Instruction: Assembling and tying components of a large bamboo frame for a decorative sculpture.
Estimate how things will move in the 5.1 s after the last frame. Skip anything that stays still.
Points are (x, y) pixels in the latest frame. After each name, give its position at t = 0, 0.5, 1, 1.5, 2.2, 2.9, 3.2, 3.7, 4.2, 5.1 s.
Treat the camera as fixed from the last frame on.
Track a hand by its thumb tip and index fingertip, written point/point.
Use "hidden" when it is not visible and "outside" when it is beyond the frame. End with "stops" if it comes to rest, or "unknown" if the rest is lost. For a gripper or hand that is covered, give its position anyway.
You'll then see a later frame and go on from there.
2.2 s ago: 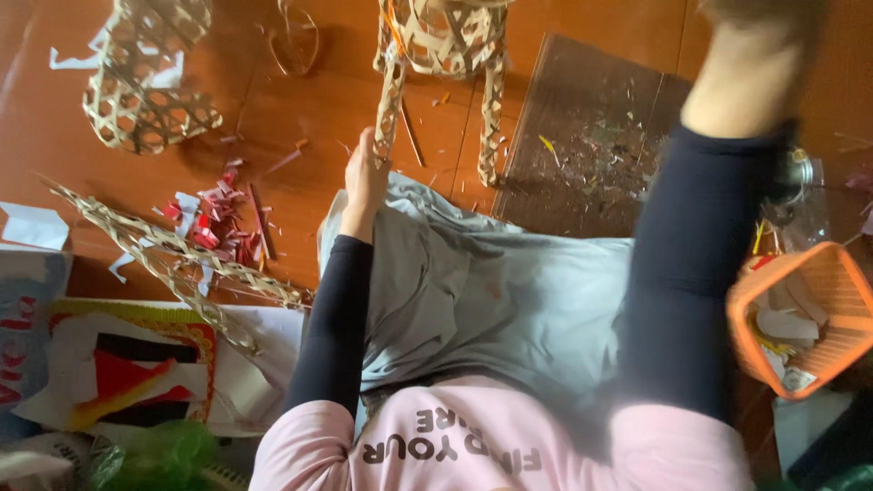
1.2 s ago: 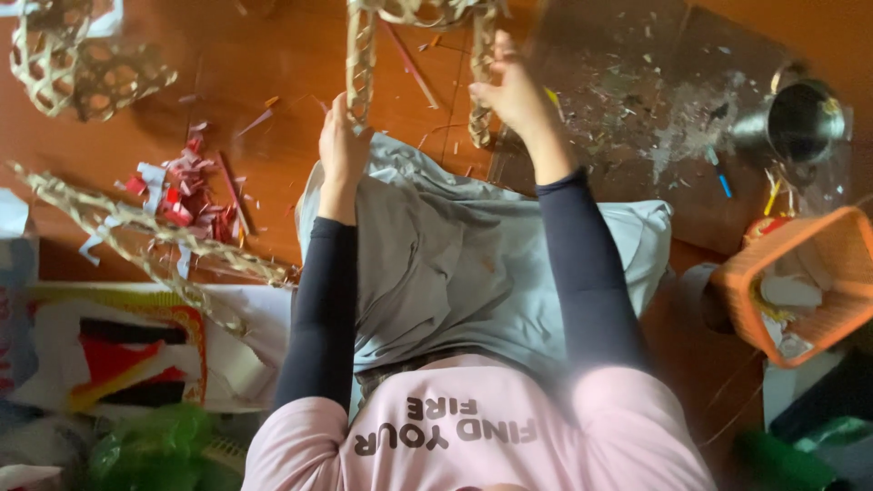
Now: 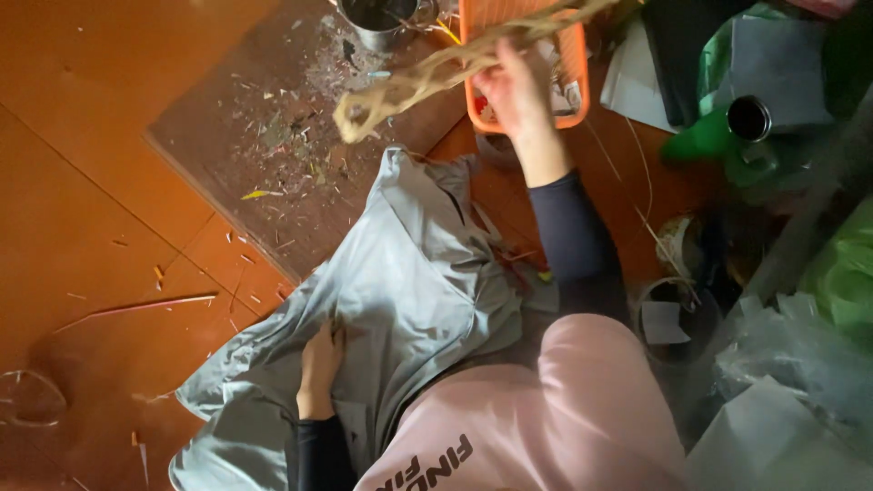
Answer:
woven bamboo frame with legs: (491, 52) (424, 81) stops
orange plastic basket: (524, 65) (524, 65) (528, 63) (552, 57) (852, 162) outside hidden hidden hidden hidden
left hand: (342, 327)/(336, 321) (339, 330)/(337, 329) (344, 329)/(336, 331) (323, 340)/(316, 357) (346, 333)/(339, 349) (354, 319)/(339, 321) (406, 325)/(380, 300) (212, 386)/(207, 381) (127, 410)/(125, 407) (82, 431)/(91, 433)
right hand: (500, 38)/(492, 38) outside (574, 93)/(581, 96) (610, 68)/(614, 48) outside outside (489, 104)/(488, 90) (294, 263)/(293, 261) (332, 262)/(329, 260) (343, 264)/(334, 253)

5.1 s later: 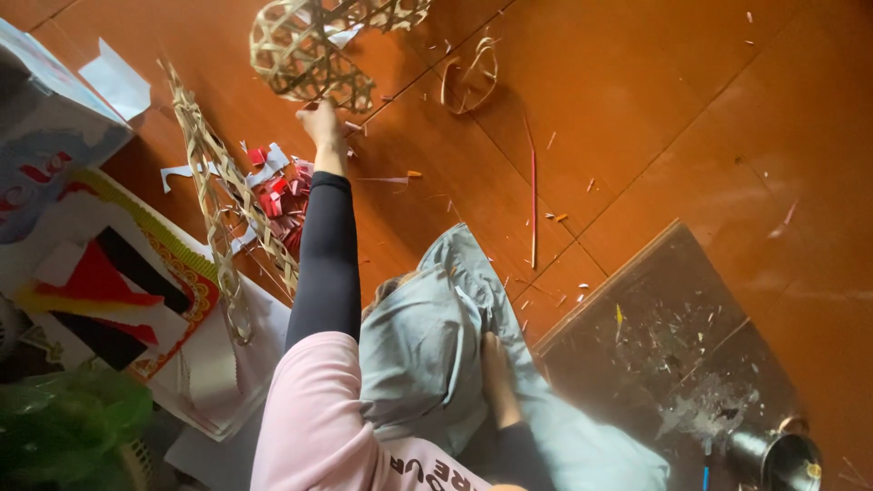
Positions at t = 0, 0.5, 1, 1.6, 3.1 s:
woven bamboo frame with legs: (321, 48) (519, 224) (723, 423) (684, 416) outside
left hand: (329, 91)/(324, 95) (458, 212)/(436, 183) (551, 357)/(558, 324) (542, 220)/(557, 208) (632, 344)/(626, 338)
right hand: (482, 339)/(489, 325) (481, 318)/(481, 319) (657, 360)/(656, 313) (702, 416)/(686, 349) (683, 396)/(699, 376)

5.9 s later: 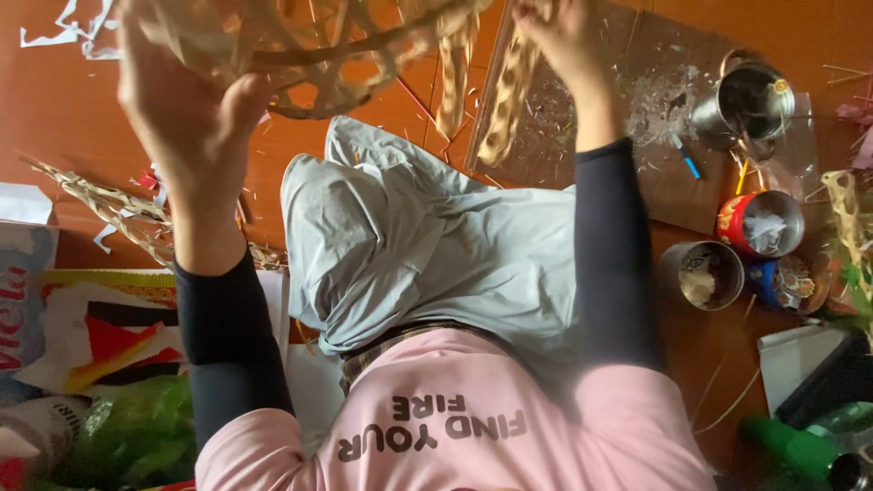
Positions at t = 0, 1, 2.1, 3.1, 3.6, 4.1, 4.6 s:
woven bamboo frame with legs: (368, 48) (456, 88) (622, 74) (614, 77) (610, 74) (578, 72) (500, 73)
left hand: (255, 75)/outside (360, 71)/(371, 50) (453, 481)/(438, 459) (426, 206)/(403, 209) (429, 184)/(414, 187) outside/(520, 472) outside

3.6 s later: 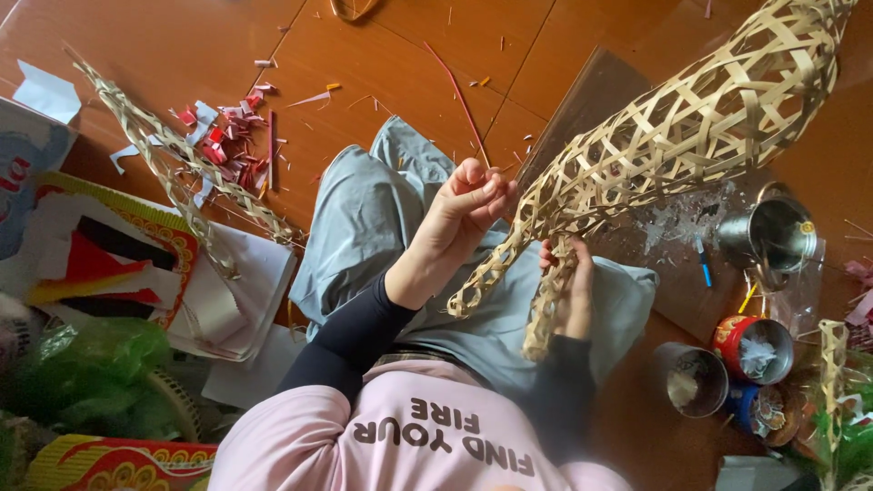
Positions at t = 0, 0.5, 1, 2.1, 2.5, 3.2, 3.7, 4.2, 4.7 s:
woven bamboo frame with legs: (675, 136) (644, 128) (577, 110) (579, 101) (568, 93) (571, 84) (569, 79) (576, 106) (639, 126)
left hand: (491, 185)/(474, 184) outside/(543, 466) outside (631, 477)/(620, 451) outside/(577, 486) (555, 471)/(554, 481) (565, 486)/(564, 458) (583, 266)/(567, 242) (567, 246)/(543, 239)
right hand: (578, 242)/(551, 245) (571, 224)/(548, 228) (557, 212)/(543, 208) (556, 211)/(539, 208) (549, 207)/(531, 204) (552, 204)/(534, 203) (549, 204)/(530, 205) (583, 206)/(610, 197) (591, 255)/(597, 249)

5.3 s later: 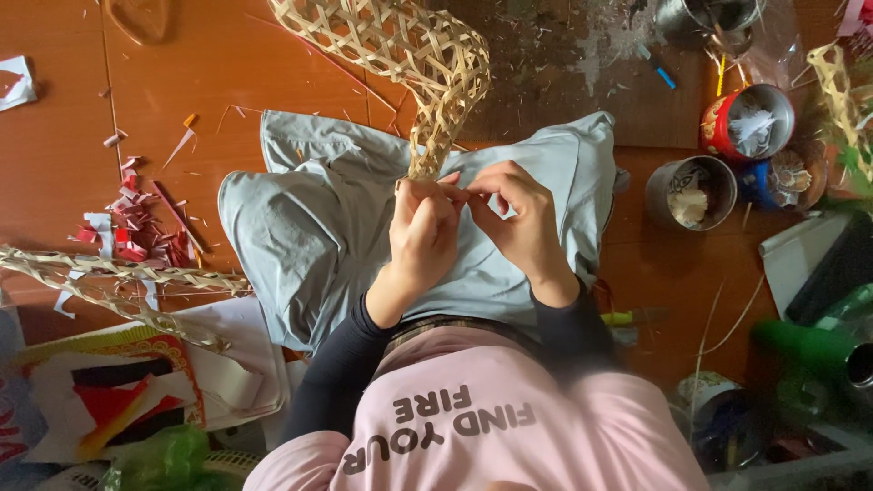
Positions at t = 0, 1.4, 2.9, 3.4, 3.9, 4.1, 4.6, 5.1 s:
woven bamboo frame with legs: (409, 52) (409, 52) (368, 112) (413, 95) (420, 90) (419, 94) (418, 94) (398, 117)
left hand: (457, 197)/(450, 213) (436, 208)/(428, 194) (386, 185)/(334, 114) (413, 186)/(357, 118) (414, 171)/(359, 109) (417, 174)/(362, 112) (396, 166)/(361, 105) (380, 114)/(365, 49)
right hand: (474, 199)/(471, 191) (449, 194)/(452, 192) (456, 192)/(464, 127) (505, 142)/(510, 90) (507, 126)/(505, 90) (499, 136)/(495, 98) (471, 129)/(495, 75) (490, 128)/(490, 61)

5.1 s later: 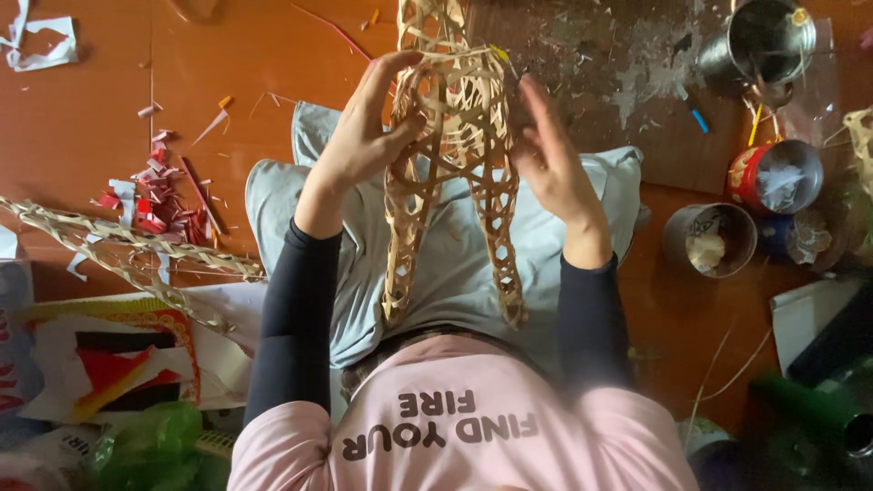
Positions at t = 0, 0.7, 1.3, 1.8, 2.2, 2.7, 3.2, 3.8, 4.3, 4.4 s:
woven bamboo frame with legs: (450, 123) (445, 130) (452, 115) (450, 115) (462, 117) (454, 114) (451, 114) (492, 103) (489, 94) (489, 94)
left hand: (422, 119)/(417, 55) (438, 54)/(438, 46) (420, 63)/(419, 28) (406, 165)/(379, 112) (415, 214)/(402, 150) (410, 200)/(398, 140) (408, 207)/(397, 193) (352, 216)/(355, 210) (213, 221)/(207, 211) (224, 212)/(217, 206)
right hand: (525, 144)/(534, 81) (509, 151)/(495, 83) (513, 142)/(493, 80) (469, 115)/(489, 48) (499, 198)/(543, 129) (486, 206)/(509, 149) (473, 199)/(498, 152) (535, 186)/(547, 151) (611, 179)/(610, 171) (603, 182)/(603, 174)

